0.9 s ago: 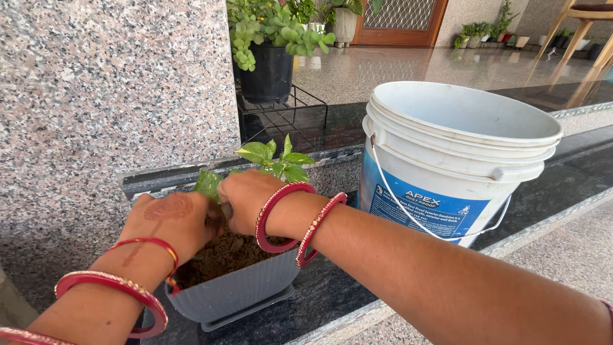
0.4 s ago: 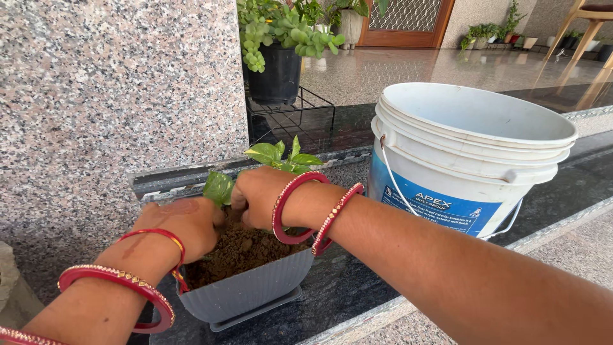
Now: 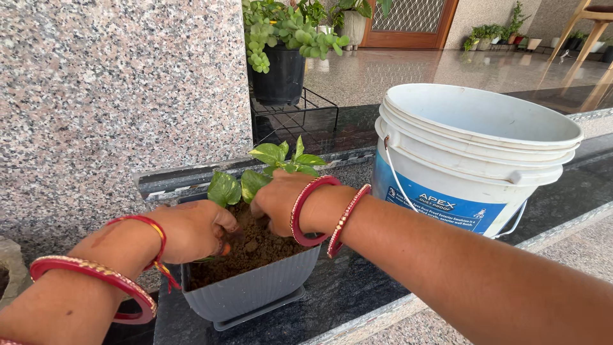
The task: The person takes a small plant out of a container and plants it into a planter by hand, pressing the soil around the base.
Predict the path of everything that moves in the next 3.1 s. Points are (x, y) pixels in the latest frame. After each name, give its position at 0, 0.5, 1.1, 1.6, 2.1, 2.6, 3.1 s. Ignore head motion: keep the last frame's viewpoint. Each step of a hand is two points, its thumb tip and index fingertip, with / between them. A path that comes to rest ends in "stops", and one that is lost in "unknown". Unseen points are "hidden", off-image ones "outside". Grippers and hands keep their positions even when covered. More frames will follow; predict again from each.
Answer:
left hand: (224, 254)/(237, 237) (203, 239)/(215, 222) (220, 258)/(219, 252) (216, 240)/(220, 230) (221, 230)/(226, 228) (224, 232)/(222, 229) (220, 268)/(206, 244)
right hand: (278, 231)/(256, 219) (257, 252)/(240, 251) (271, 238)/(244, 242) (256, 256)/(222, 260) (266, 229)/(238, 231) (248, 227)/(238, 216) (259, 235)/(257, 222)

